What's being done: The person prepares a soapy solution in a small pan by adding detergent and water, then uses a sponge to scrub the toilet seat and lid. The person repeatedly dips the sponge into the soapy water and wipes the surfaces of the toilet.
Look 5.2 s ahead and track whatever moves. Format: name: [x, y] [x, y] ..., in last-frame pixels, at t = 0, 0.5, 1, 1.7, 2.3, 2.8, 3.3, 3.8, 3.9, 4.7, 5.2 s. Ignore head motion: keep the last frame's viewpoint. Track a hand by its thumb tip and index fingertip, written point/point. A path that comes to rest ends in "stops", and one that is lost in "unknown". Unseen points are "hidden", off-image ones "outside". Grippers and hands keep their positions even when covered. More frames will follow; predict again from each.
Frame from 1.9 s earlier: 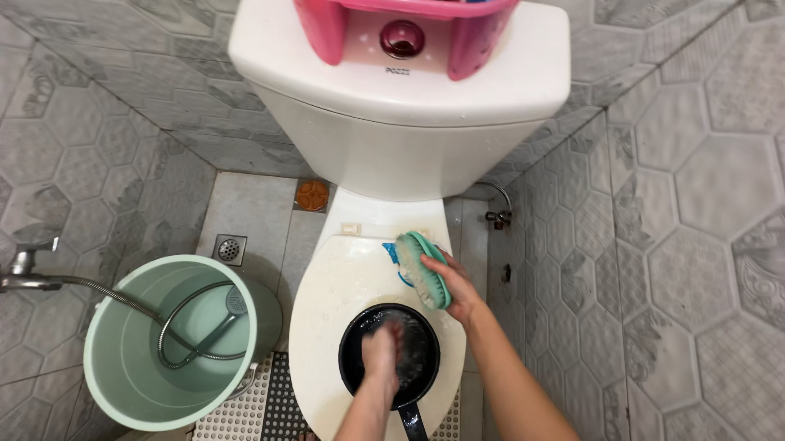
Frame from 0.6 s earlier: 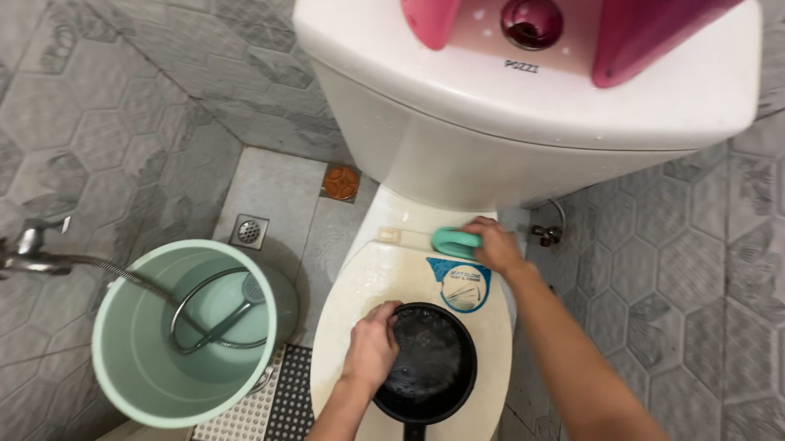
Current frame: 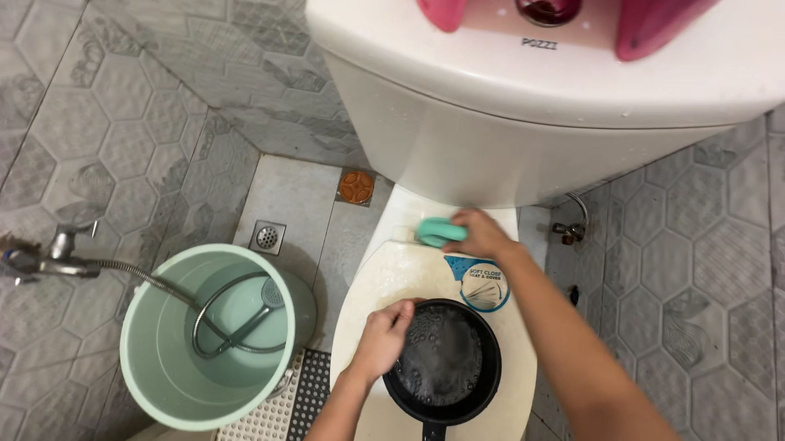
teal scrub brush: [442, 233] [452, 234] [393, 226] [476, 236] [428, 227] [442, 235] [486, 236] [426, 219] [400, 209] [486, 232] [447, 227]
left hand: [408, 302]/[419, 303] [416, 271]/[410, 257] [406, 298]/[418, 255] [395, 306]/[406, 260] [393, 308]/[408, 260] [397, 306]/[413, 260] [402, 308]/[417, 260] stops
right hand: [445, 255]/[446, 233] [454, 252]/[449, 220] [397, 239]/[405, 219] [472, 247]/[467, 223] [424, 237]/[425, 216] [440, 242]/[445, 222] [480, 243]/[482, 221] [420, 225]/[429, 200] [399, 214]/[405, 195] [479, 251]/[490, 223] [444, 247]/[450, 216]

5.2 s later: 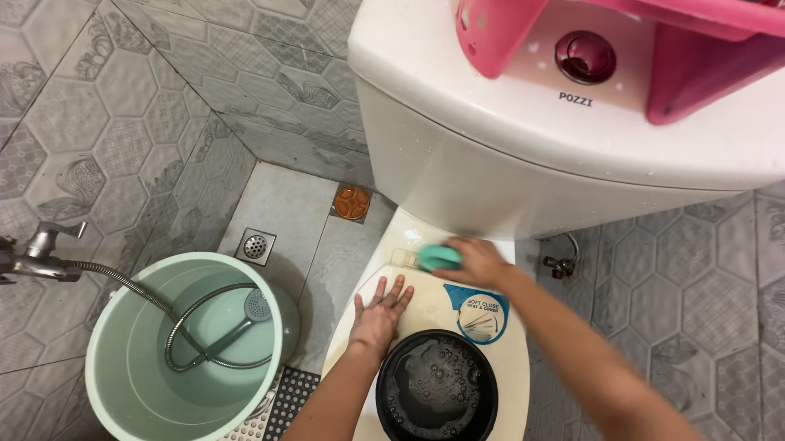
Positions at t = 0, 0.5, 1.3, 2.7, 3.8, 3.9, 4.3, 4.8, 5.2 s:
teal scrub brush: [440, 258] [500, 270] [491, 275] [448, 260] [435, 261] [404, 239] [417, 242] [425, 249] [480, 271]
left hand: [389, 334]/[411, 288] [419, 317]/[409, 257] [415, 328]/[411, 265] [432, 330]/[408, 262] [427, 331]/[403, 264] stops
right hand: [436, 279]/[443, 247] [484, 287]/[502, 262] [484, 294]/[487, 265] [439, 278]/[444, 247] [426, 274]/[434, 243] [397, 260]/[408, 229] [418, 258]/[423, 224] [426, 267]/[429, 235] [472, 288]/[479, 255]

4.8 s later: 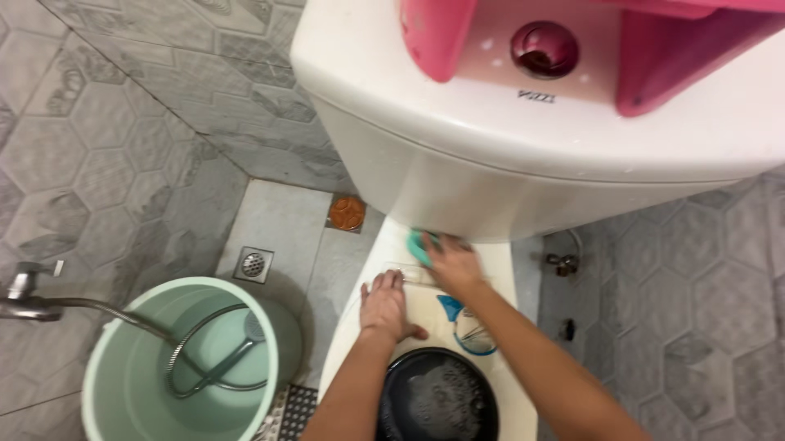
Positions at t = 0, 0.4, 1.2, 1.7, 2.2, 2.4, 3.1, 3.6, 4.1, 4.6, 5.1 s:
teal scrub brush: [421, 247] [479, 266] [560, 369] [534, 343] [453, 397] [436, 365] [410, 395] [477, 425] [423, 348] [379, 325] [379, 305]
small black pan with handle: [438, 399] [438, 399] [438, 399] [438, 399] [438, 399] [438, 393] outside outside outside outside outside
left hand: [424, 337]/[396, 269] [427, 334]/[397, 268] [405, 361]/[418, 367] [504, 329]/[510, 310] outside/[384, 435] outside outside outside outside outside outside
right hand: [423, 266]/[424, 233] [472, 284]/[477, 250] [607, 368]/[557, 350] [558, 322]/[523, 323] [452, 430]/[467, 385] [421, 392]/[440, 354] [410, 430]/[413, 378] outside/[490, 411] [417, 370]/[430, 329] [379, 349]/[381, 308] [374, 331]/[386, 295]

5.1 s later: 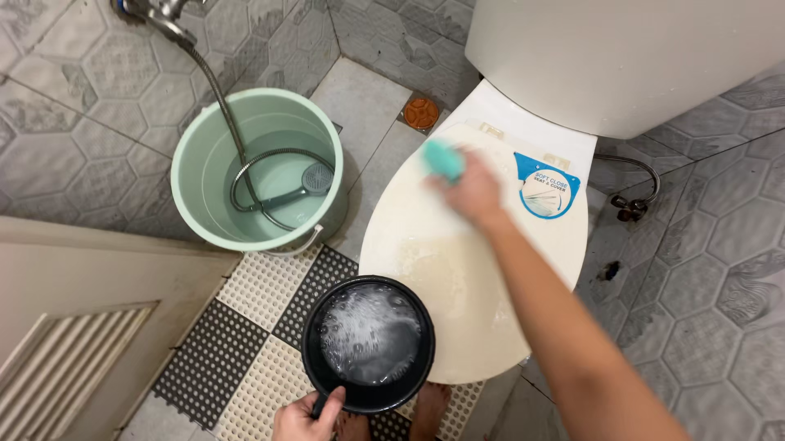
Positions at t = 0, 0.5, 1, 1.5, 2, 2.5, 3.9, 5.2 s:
teal scrub brush: [444, 162] [388, 185] [402, 194] [411, 205] [484, 191] [565, 213] [495, 304] [354, 272]
small black pan with handle: [368, 343] [352, 328] [364, 253] [336, 144] [352, 115] [369, 111] [319, 135] [301, 118]
left hand: [337, 393]/[329, 410] [330, 379]/[323, 401] [338, 298]/[328, 319] [306, 193]/[302, 232] [321, 159]/[309, 203] [334, 149]/[318, 190] [280, 186]/[266, 226] [255, 150]/[242, 190]
right hand: [432, 182]/[452, 158] [390, 207]/[402, 180] [422, 203]/[402, 180] [407, 224]/[415, 194] [476, 210]/[495, 192] [540, 226]/[561, 210] [477, 314]/[512, 297] [359, 286]/[356, 253]

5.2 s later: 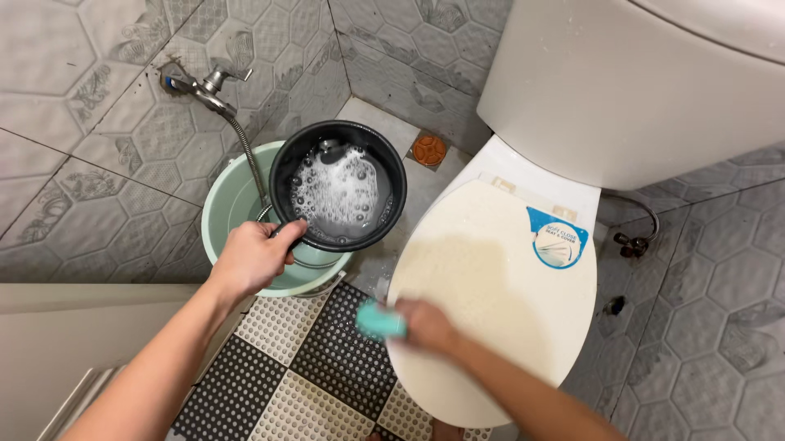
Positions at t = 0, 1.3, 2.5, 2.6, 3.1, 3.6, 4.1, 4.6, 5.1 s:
teal scrub brush: [383, 322] [419, 275] [517, 204] [542, 214] [418, 222] [390, 283] [381, 299] [385, 314] [375, 355]
small black pan with handle: [337, 185] [394, 175] [476, 286] [476, 291] [481, 299] stops
left hand: [301, 221]/[286, 256] [354, 211]/[336, 246] [437, 315]/[416, 326] [437, 320]/[413, 334] [461, 335]/[438, 351] [371, 359]/[377, 352] [346, 358]/[356, 353] [336, 327]/[339, 336] [372, 318]/[382, 317]
right hand: [388, 337]/[384, 304] [427, 287]/[430, 255] [502, 209]/[511, 195] [530, 219]/[538, 205] [423, 243]/[418, 223] [406, 292]/[391, 274] [400, 306]/[378, 279] [382, 325]/[384, 295] [381, 385]/[377, 345]

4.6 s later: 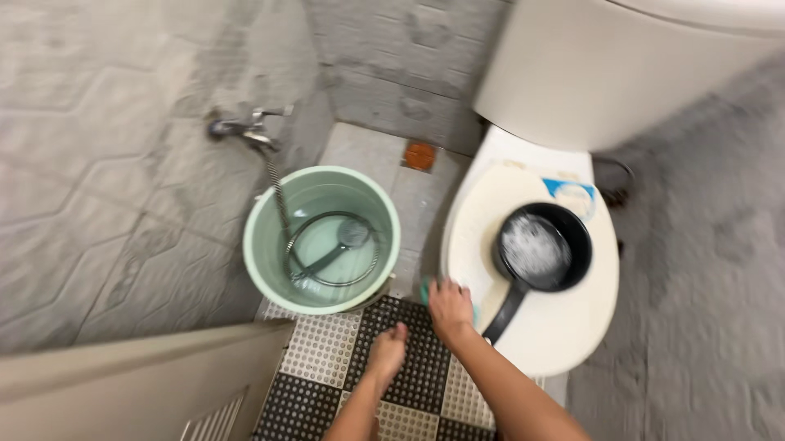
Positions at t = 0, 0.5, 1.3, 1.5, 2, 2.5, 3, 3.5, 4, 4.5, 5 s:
teal scrub brush: [442, 300] [449, 335] [548, 411] [552, 397] [552, 375] [588, 316] [599, 260] [591, 254] [593, 257] [591, 273] [615, 292]
left hand: [401, 321]/[401, 332] [434, 304]/[437, 305] [494, 364]/[497, 330] [531, 373]/[544, 340] [565, 347]/[564, 305] [570, 370]/[559, 315] [568, 378]/[571, 315] [554, 380]/[569, 322] [562, 378]/[555, 323] [566, 371]/[563, 317] [577, 353]/[565, 289]
right hand: [442, 311]/[437, 283] [460, 362]/[451, 325] [541, 416]/[567, 395] [533, 391]/[566, 378] [554, 363]/[571, 362] [585, 304]/[592, 301] [592, 249]/[598, 243] [581, 245]/[588, 237] [582, 247]/[590, 237] [585, 261]/[591, 259] [605, 281]/[621, 283]

